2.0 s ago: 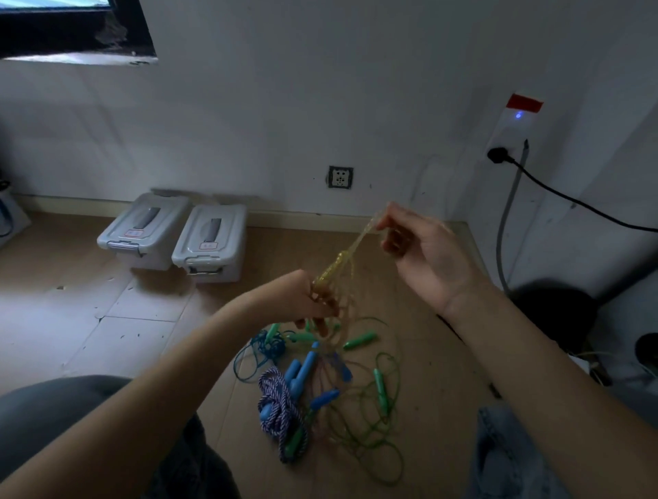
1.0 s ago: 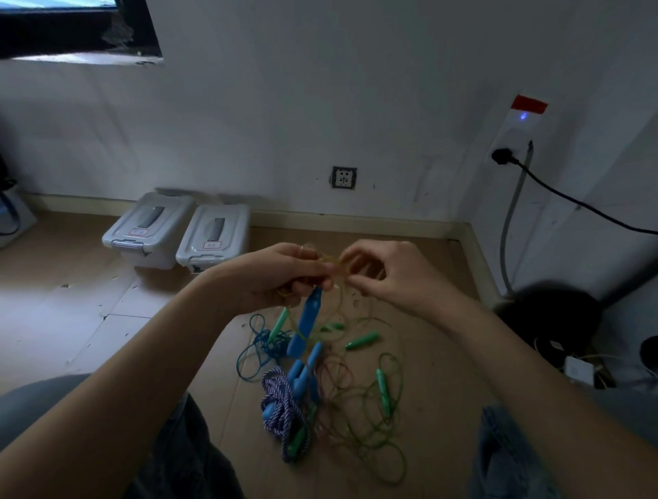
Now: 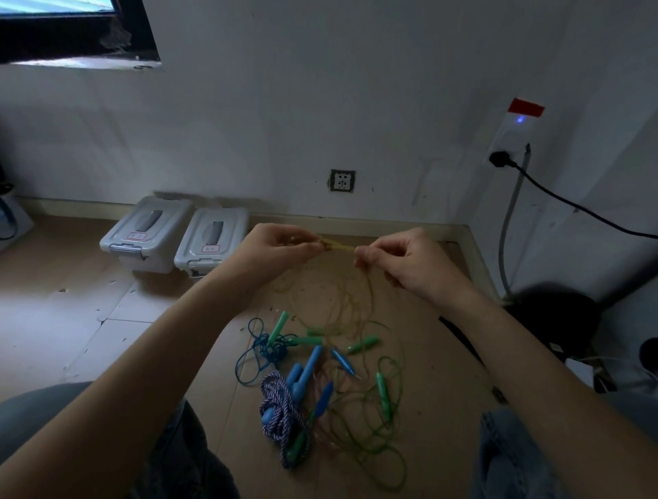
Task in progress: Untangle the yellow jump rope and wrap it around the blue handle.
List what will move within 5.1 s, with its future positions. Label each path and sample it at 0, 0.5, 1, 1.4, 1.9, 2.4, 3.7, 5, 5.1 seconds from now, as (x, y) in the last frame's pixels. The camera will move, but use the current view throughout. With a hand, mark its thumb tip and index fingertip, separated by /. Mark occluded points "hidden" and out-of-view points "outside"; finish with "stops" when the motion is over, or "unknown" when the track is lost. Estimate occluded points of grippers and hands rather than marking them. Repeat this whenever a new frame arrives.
yellow jump rope with blue handles: (341, 270) (303, 266) (314, 290) (342, 290) (326, 293) (334, 308) (321, 302) (325, 285) (336, 290)
left hand: (323, 242)/(329, 244) (247, 195)/(251, 200) (353, 236)/(366, 248) (364, 350)/(366, 361) (342, 259)/(354, 277) (348, 253)/(349, 287) (335, 259)/(331, 265) (278, 190)/(293, 209) (312, 225)/(317, 232)
right hand: (353, 247)/(353, 265) (360, 284)/(367, 323) (331, 300)/(328, 274) (390, 207)/(388, 199) (345, 261)/(337, 260) (336, 277)/(321, 284) (361, 261)/(354, 269) (366, 324)/(369, 334) (361, 299)/(363, 319)

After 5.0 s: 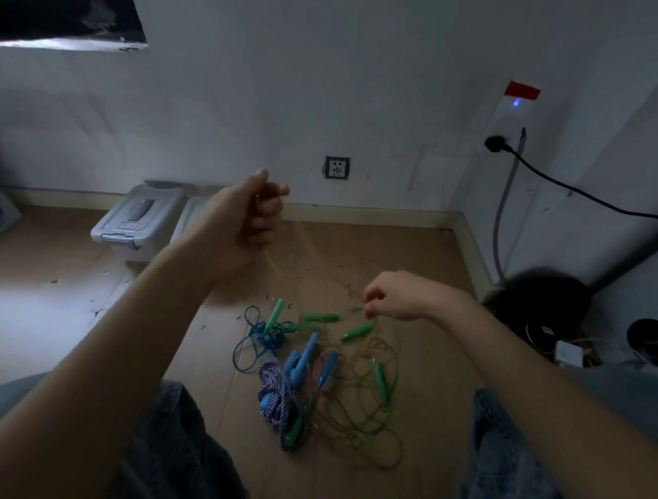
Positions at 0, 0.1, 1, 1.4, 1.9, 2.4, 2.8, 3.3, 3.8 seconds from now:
yellow jump rope with blue handles: (321, 270) (332, 274) (329, 278) (305, 250) (317, 266) (311, 261) (307, 257) (313, 270) (340, 256)
left hand: (272, 173)/(287, 192) (307, 209)/(313, 216) (342, 263)/(339, 263) (301, 221)/(290, 223) (338, 233)/(329, 229) (326, 218)/(328, 219) (308, 202)/(311, 208) (341, 234)/(341, 245) (334, 262)/(339, 252)
right hand: (362, 307)/(365, 318) (357, 283)/(359, 303) (335, 259)/(326, 261) (345, 249)/(344, 261) (330, 293)/(323, 299) (340, 292)/(330, 283) (338, 280)/(325, 270) (329, 270)/(318, 267) (366, 228)/(360, 244)

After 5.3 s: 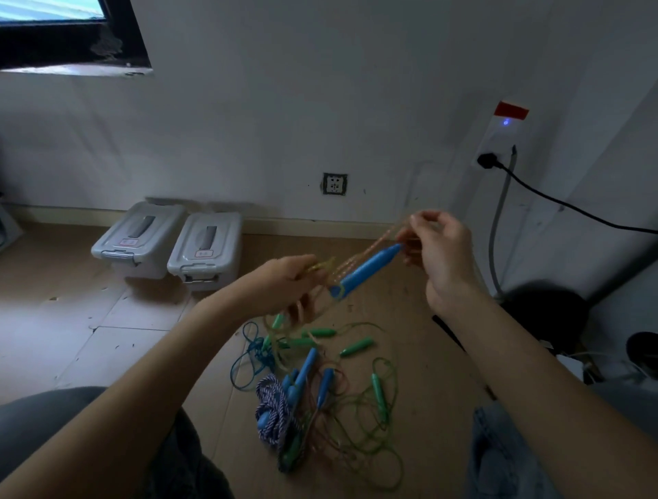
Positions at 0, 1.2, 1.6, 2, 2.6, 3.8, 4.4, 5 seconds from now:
yellow jump rope with blue handles: (339, 276) (319, 273) (303, 279) (304, 280) (305, 295) (315, 264) (296, 255) (317, 266)
left hand: (325, 273)/(322, 290) (332, 290)/(330, 271) (282, 298)/(275, 302) (300, 309)/(287, 312) (296, 332)/(286, 335) (299, 272)/(301, 279) (241, 185)/(253, 173) (302, 248)/(302, 190)
right hand: (416, 214)/(413, 215) (329, 268)/(325, 267) (352, 250)/(354, 268) (354, 275)/(361, 292) (364, 218)/(349, 242) (374, 235)/(378, 218) (358, 281)/(356, 281) (351, 261)/(351, 247)

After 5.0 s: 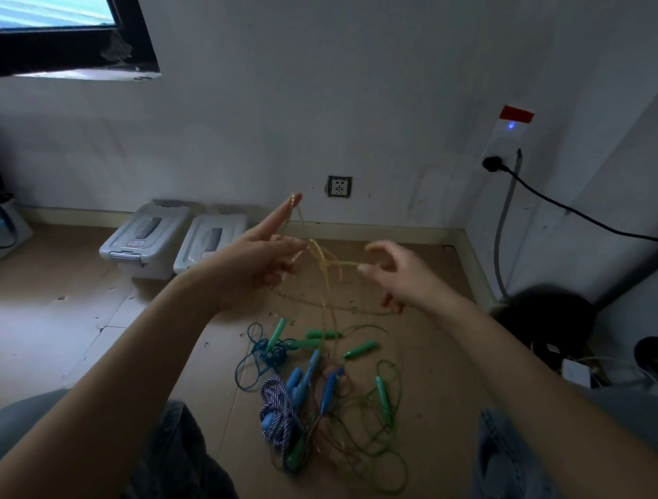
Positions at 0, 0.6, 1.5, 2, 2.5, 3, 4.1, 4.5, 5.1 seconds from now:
yellow jump rope with blue handles: (324, 268) (317, 294) (301, 264) (305, 261) (328, 286) (313, 265) (332, 266) (328, 290) (333, 283)
left hand: (309, 249)/(309, 192) (327, 251)/(333, 193) (270, 250)/(292, 195) (279, 232)/(275, 217) (326, 258)/(329, 256) (276, 220)/(284, 230) (324, 264)/(329, 296) (338, 268)/(341, 288) (330, 245)/(338, 271)
right hand: (358, 263)/(357, 249) (323, 305)/(312, 318) (398, 206)/(380, 218) (387, 240)/(374, 248) (331, 283)/(341, 285) (364, 314)/(373, 323) (384, 230)/(376, 222) (348, 291)/(328, 271) (370, 233)/(362, 254)

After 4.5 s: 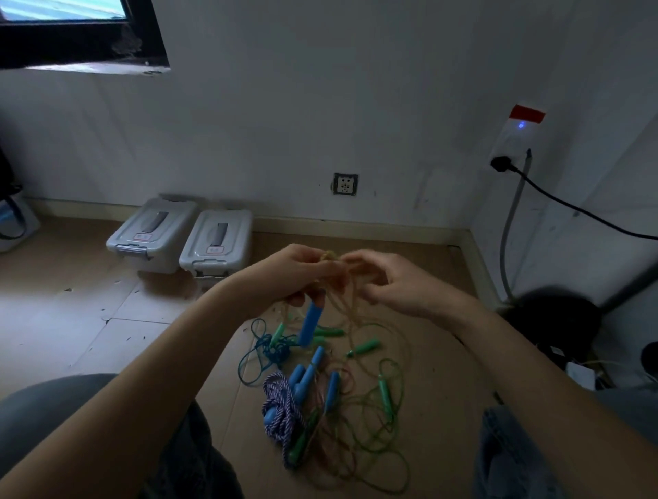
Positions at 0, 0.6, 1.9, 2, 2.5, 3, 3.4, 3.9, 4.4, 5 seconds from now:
yellow jump rope with blue handles: (334, 286) (340, 278) (323, 299) (330, 303) (321, 280) (331, 272) (328, 236) (286, 265) (284, 277) (334, 279)
left hand: (345, 263)/(348, 284) (338, 241)/(345, 267) (304, 291)/(306, 300) (311, 273)/(312, 289) (321, 232)/(329, 245) (305, 270)/(304, 277) (261, 179)/(282, 153) (279, 201)/(265, 161) (290, 221)/(281, 179) (322, 287)/(331, 291)
right hand: (354, 288)/(335, 267) (377, 230)/(369, 251) (406, 219)/(397, 217) (400, 228)/(393, 228) (338, 283)/(335, 284) (408, 210)/(401, 221) (405, 264)/(396, 281) (352, 369)/(334, 272) (349, 308)/(348, 305) (367, 231)/(363, 217)

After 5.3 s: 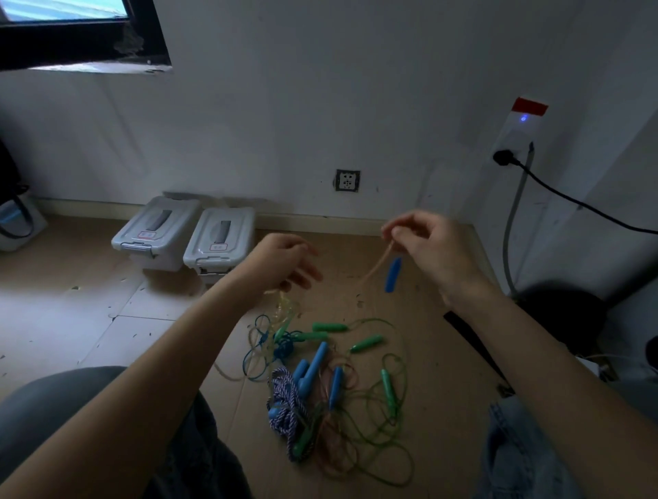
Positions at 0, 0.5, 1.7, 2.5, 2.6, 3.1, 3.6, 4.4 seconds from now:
yellow jump rope with blue handles: (344, 293) (319, 283) (308, 258) (324, 293) (343, 298) (344, 295) (332, 294) (361, 269)
left hand: (307, 248)/(319, 256) (333, 197)/(357, 204) (303, 290)/(308, 291) (354, 291)/(370, 285) (361, 323)/(359, 343) (341, 236)/(360, 249) (345, 243)/(365, 270) (340, 234)/(356, 237)
right hand: (390, 228)/(380, 229) (316, 334)/(308, 292) (362, 249)/(366, 260) (370, 222)/(358, 232) (400, 198)/(388, 205) (352, 247)/(347, 263) (350, 254)/(328, 271) (398, 193)/(381, 208)

